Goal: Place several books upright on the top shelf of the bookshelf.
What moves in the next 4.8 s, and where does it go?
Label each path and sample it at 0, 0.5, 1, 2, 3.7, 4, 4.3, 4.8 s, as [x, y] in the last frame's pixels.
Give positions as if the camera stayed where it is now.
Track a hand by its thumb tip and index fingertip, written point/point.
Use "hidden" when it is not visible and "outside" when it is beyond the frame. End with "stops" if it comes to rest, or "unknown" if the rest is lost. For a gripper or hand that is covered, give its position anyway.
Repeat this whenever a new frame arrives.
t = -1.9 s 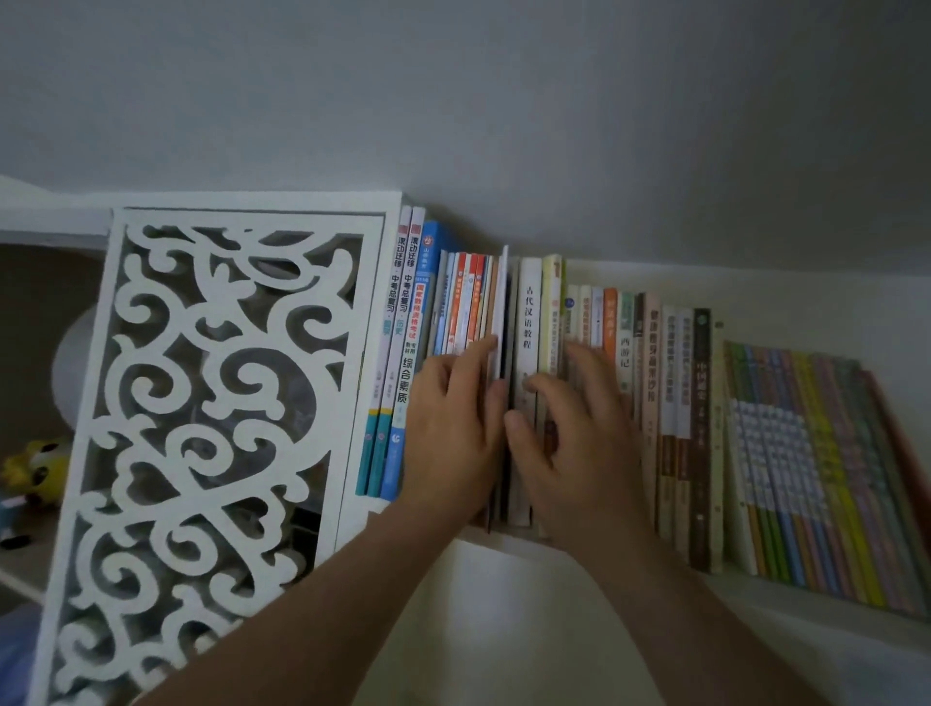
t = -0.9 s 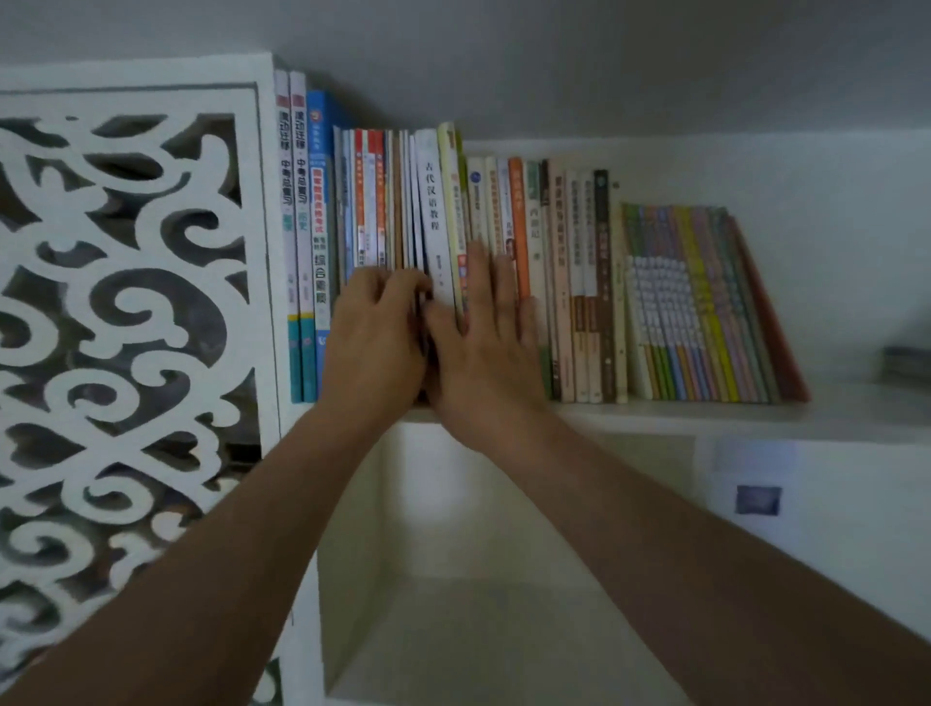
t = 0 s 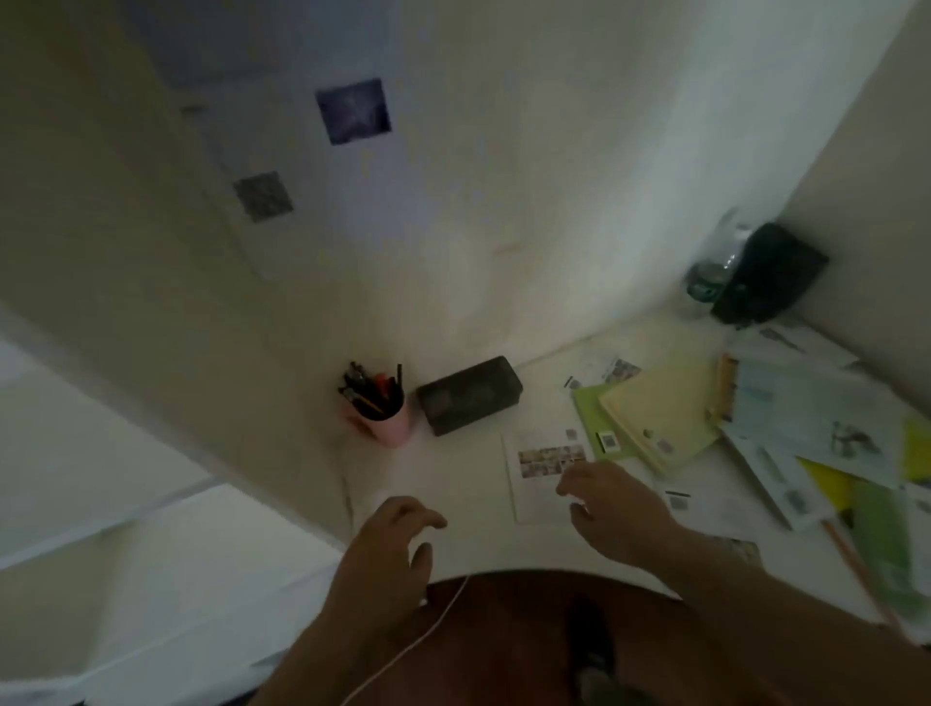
beige textbook with red title: [665, 412] [665, 412] [664, 396] [601, 345] hidden hidden hidden hidden
left hand: [425, 542]/[446, 524] [576, 511]/[576, 470] [616, 459]/[612, 415] [560, 342]/[561, 325] unknown
right hand: [573, 503]/[555, 487] [660, 494]/[659, 443] [673, 462]/[659, 453] [650, 381]/[661, 358] unknown

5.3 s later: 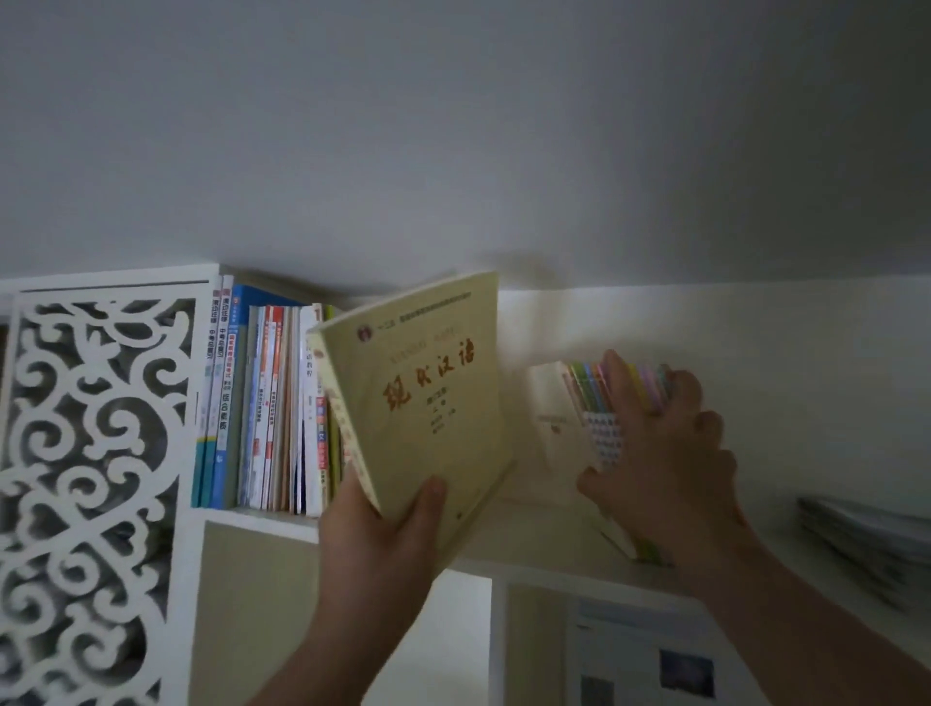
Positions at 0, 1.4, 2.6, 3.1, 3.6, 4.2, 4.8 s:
set of thin colorful books: [618, 444] [534, 455] stops
left hand: [439, 485]/[415, 450] outside/[521, 694] unknown
right hand: [576, 478]/[615, 354] outside/[607, 629] unknown

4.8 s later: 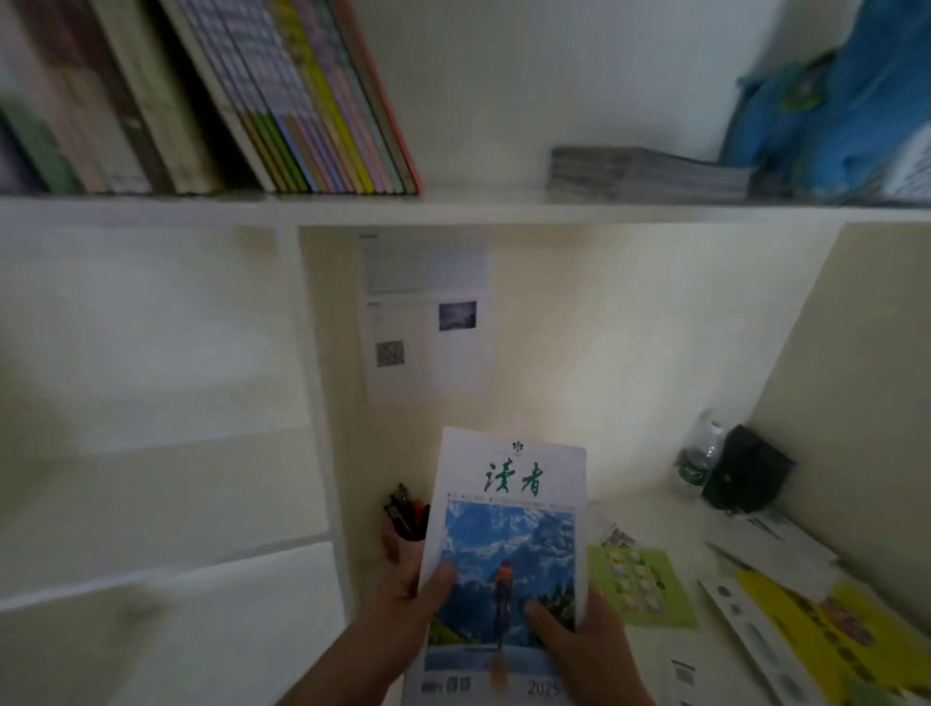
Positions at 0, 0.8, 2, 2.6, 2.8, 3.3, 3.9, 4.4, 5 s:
magazine with cyclist cover: [505, 568] outside outside outside outside outside outside outside outside
left hand: [449, 550]/[449, 531] outside unknown
right hand: [521, 609]/[535, 588] outside outside outside outside outside outside [122, 428]/[62, 368] [667, 658]/[654, 625]

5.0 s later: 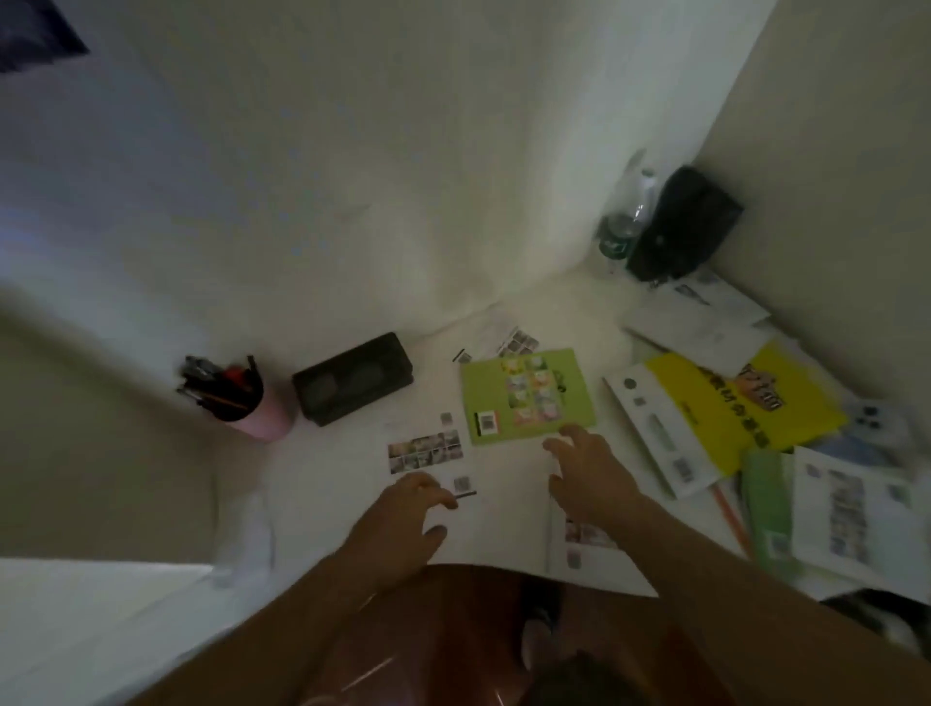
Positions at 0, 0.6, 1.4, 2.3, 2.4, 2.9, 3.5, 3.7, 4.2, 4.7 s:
green illustrated book: [527, 395] [508, 413] [515, 352] [397, 414] [381, 429] [185, 323] hidden hidden hidden hidden
left hand: [445, 528]/[457, 506] [541, 451]/[517, 398] [497, 329]/[498, 337] [407, 444]/[360, 380] [398, 461]/[331, 392] unknown
right hand: [554, 481]/[547, 444] [567, 421]/[558, 402] [581, 415]/[587, 392] [442, 444]/[444, 426] [419, 471]/[424, 446] unknown

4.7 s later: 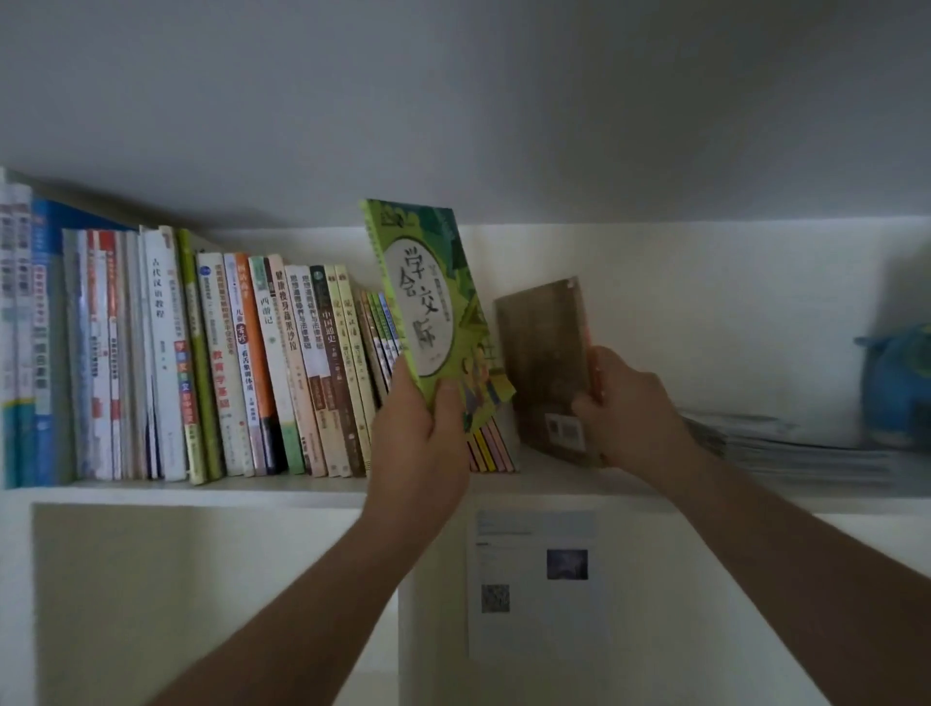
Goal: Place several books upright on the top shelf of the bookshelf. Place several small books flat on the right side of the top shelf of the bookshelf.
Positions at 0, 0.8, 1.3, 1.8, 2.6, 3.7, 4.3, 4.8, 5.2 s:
green illustrated book: [436, 313] [487, 382] [482, 370] stops
thin reddish-brown book: [547, 371] [501, 382] [496, 362] stops
left hand: [448, 377]/[447, 339] [492, 431]/[471, 407] [511, 485]/[512, 477] outside outside outside outside outside outside
right hand: [579, 389]/[575, 368] [491, 429]/[474, 366] [541, 468]/[544, 463] outside outside outside outside outside outside

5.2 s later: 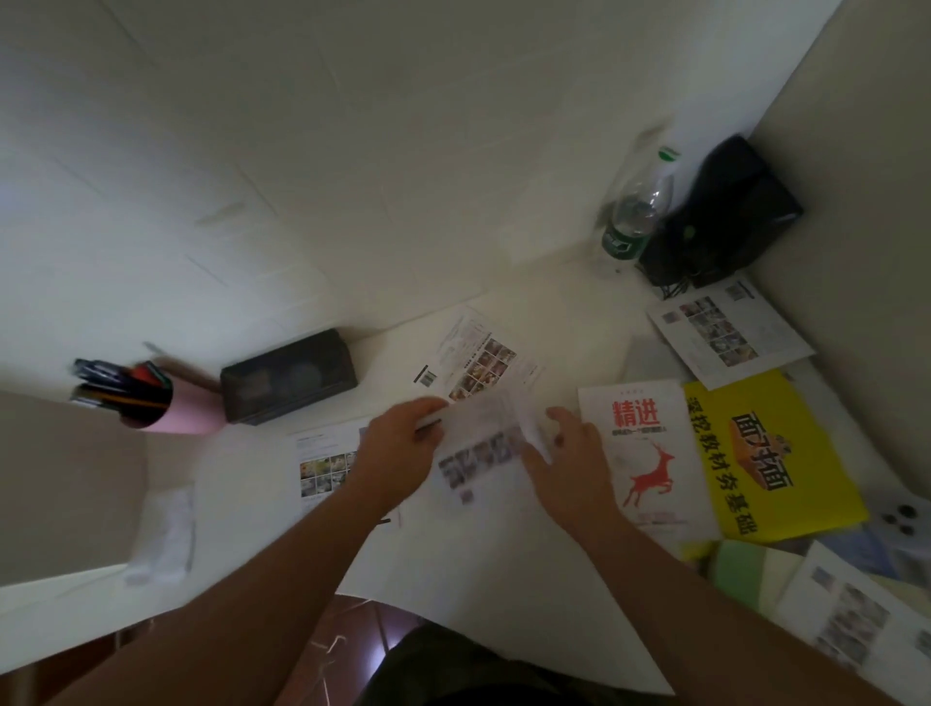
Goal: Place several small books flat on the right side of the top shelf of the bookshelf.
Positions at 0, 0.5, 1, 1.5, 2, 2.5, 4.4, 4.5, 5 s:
bunch of small picture booklets: [480, 451] [470, 466] [457, 456] [412, 436] hidden hidden hidden hidden hidden
left hand: [438, 425]/[449, 410] [445, 514]/[440, 507] [385, 434]/[404, 433] [317, 406]/[351, 400] unknown
right hand: [522, 440]/[544, 411] [491, 473]/[502, 453] [491, 469]/[490, 452] [471, 446]/[469, 431] unknown

